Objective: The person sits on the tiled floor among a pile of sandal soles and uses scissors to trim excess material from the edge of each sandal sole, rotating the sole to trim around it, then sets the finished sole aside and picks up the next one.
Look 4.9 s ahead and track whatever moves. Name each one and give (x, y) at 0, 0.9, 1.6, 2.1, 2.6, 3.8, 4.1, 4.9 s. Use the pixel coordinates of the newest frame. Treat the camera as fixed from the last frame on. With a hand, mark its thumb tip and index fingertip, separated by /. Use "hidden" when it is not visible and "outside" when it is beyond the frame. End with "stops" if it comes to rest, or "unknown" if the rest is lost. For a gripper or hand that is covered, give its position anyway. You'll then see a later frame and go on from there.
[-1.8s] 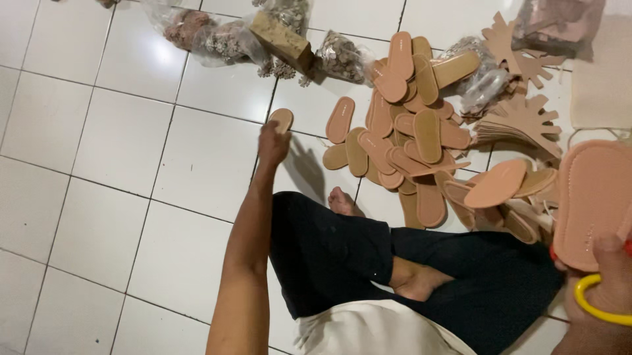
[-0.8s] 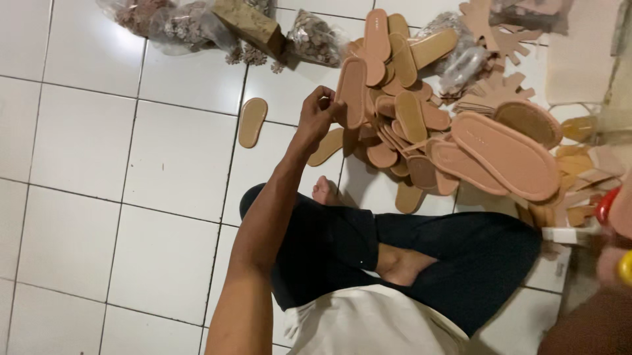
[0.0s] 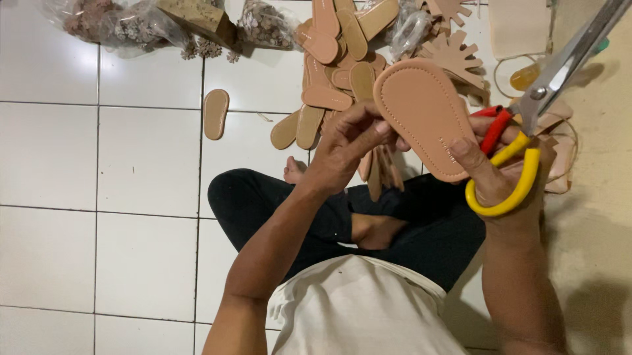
scissors with red and yellow handles: (529, 110) (461, 120) outside (277, 42) (327, 90) (348, 129) (349, 133) (345, 108)
pink sandal sole with tan back: (425, 118) (330, 76) (177, 27) (230, 57) (289, 139) (297, 179) (291, 179) (264, 167)
string of thread-linked sandal soles: (380, 170) (350, 141) (272, 130) (293, 146) (310, 157) (330, 189) stops
left hand: (380, 124)/(396, 121) (294, 77)/(314, 34) (194, 52)/(190, 28) (223, 64)/(222, 71) (279, 137)/(276, 138) (296, 183)/(305, 183) (285, 185)/(295, 184) (242, 133)/(241, 137)
right hand: (456, 143)/(468, 131) (447, 138)/(457, 137) (210, 19)/(209, 18) (280, 80)/(271, 68) (319, 127)/(312, 120) (359, 106)/(376, 155) (355, 167)/(350, 160) (347, 131)/(345, 126)

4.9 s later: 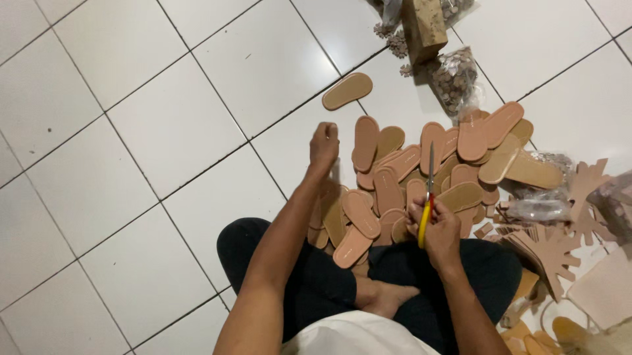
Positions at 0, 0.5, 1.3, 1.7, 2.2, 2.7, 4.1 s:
scissors with red and yellow handles: (430, 192) (438, 217) (405, 218) (408, 221) (493, 170) (487, 226) (483, 251)
pink sandal sole with tan back: (334, 166) (378, 112) (258, 118) stops
pink sandal sole with tan back: hidden hidden (321, 204) (339, 190) (399, 207) (400, 189) (416, 223)
pink sandal sole with tan back: hidden hidden (334, 220) (347, 216) (389, 261) (347, 264) (390, 276)
left hand: (345, 123)/(339, 122) (367, 120)/(362, 116) (299, 158)/(283, 153) (330, 193)/(324, 191) (356, 195)/(371, 186) (349, 191)/(376, 188) (387, 225)/(394, 211)
right hand: (412, 207)/(414, 202) (420, 230)/(424, 221) (393, 232)/(399, 224) (397, 238)/(405, 229) (437, 198)/(450, 186) (472, 251)/(450, 230) (439, 253)/(445, 242)

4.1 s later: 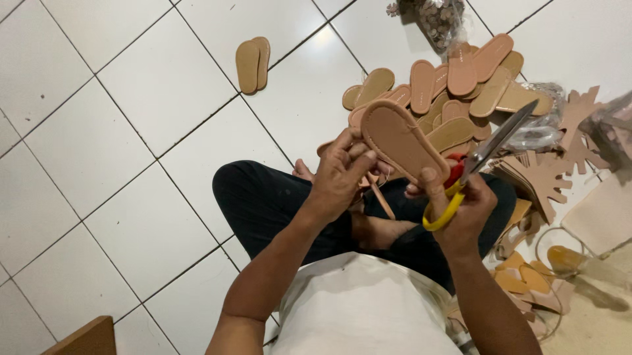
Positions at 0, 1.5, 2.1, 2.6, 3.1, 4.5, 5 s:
scissors with red and yellow handles: (470, 166) (422, 214) (418, 220) (415, 218) (404, 210) (414, 191) (401, 173)
pink sandal sole with tan back: (404, 144) (400, 154) (396, 157) (400, 156) (406, 162) (354, 148) (331, 154)
pink sandal sole with tan back: (380, 197) (330, 215) (324, 211) (328, 214) (337, 224) (311, 206) (298, 175)
left hand: (375, 149)/(383, 138) (352, 135)/(372, 145) (352, 134)/(369, 147) (352, 136)/(371, 144) (355, 142)/(377, 149) (325, 122)/(336, 126) (294, 133)/(305, 136)
right hand: (427, 172)/(434, 164) (457, 222)/(419, 255) (459, 221)/(419, 268) (450, 226)/(415, 260) (445, 214)/(400, 256) (449, 190)/(410, 230) (433, 178)/(407, 205)

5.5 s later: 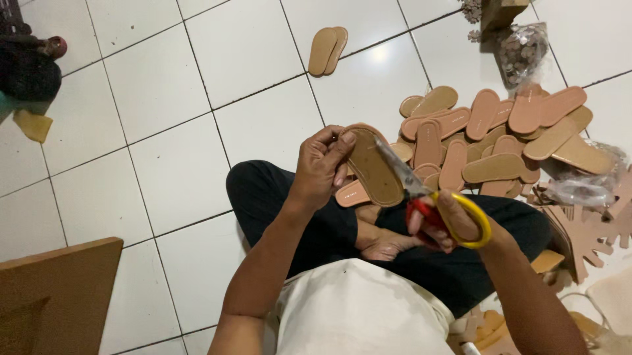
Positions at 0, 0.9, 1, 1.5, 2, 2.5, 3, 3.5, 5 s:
scissors with red and yellow handles: (415, 187) (429, 179) (405, 183) (414, 205) (418, 198) (439, 156) (433, 196) (406, 212) (404, 216)
pink sandal sole with tan back: (373, 165) (363, 158) (374, 160) (357, 148) (363, 153) (359, 149) (360, 178) (351, 191) (349, 190)
left hand: (346, 133)/(355, 141) (346, 124)/(352, 133) (358, 130)/(366, 133) (345, 130)/(360, 128) (353, 135)/(369, 131) (345, 130)/(332, 114) (362, 161)/(365, 171) (356, 174)/(357, 178) (355, 179)/(354, 177)
right hand: (455, 188)/(416, 227) (417, 194)/(414, 186) (391, 196)/(390, 186) (460, 212)/(400, 249) (468, 201)/(411, 246) (388, 184)/(389, 174) (444, 209)/(416, 223) (450, 215)/(396, 257) (437, 217)/(398, 259)

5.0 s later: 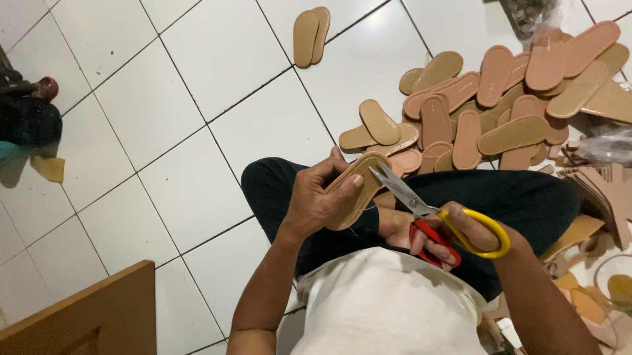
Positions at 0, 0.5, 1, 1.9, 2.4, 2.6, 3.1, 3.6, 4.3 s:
scissors with red and yellow handles: (419, 207) (416, 202) (486, 116) (469, 155) (426, 163) (410, 179) (414, 162) (417, 151) (369, 111)
pink sandal sole with tan back: (355, 191) (355, 196) (400, 166) (386, 190) (382, 200) (391, 226) (391, 195) (379, 167) (312, 148)
left hand: (360, 179)/(359, 176) (359, 185)/(359, 181) (375, 224)/(377, 207) (365, 188)/(365, 176) (370, 188)/(361, 148) (386, 208)/(386, 184) (384, 173)/(380, 170) (367, 164)/(351, 142) (311, 159)/(299, 138)
right hand: (453, 206)/(418, 251) (459, 197)/(421, 245) (439, 145)/(439, 149) (430, 172)/(426, 169) (402, 194)/(402, 189) (405, 213)/(393, 197) (402, 192)/(406, 174) (398, 177)/(407, 162) (340, 137)/(352, 130)

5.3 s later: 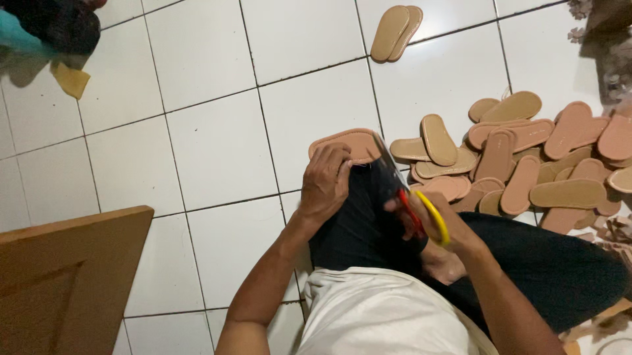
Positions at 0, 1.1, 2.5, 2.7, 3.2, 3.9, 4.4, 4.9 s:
scissors with red and yellow handles: (401, 187) (394, 141) (383, 211) (381, 211) (381, 208) (406, 137) (456, 156) (453, 160)
pink sandal sole with tan back: (346, 146) (339, 146) (331, 151) (331, 150) (331, 150) (349, 179) (375, 186) (393, 183)
left hand: (349, 161)/(348, 158) (356, 182)/(344, 160) (345, 168)/(344, 163) (344, 167)/(343, 162) (345, 168)/(344, 163) (312, 189)/(317, 194) (364, 163)/(378, 163) (384, 182)/(379, 169)
right hand: (406, 190)/(391, 209) (374, 158)/(372, 165) (406, 208)/(382, 250) (402, 210)/(380, 250) (402, 206)/(381, 246) (388, 161)/(392, 171) (414, 191)/(403, 177) (411, 189)/(414, 183)

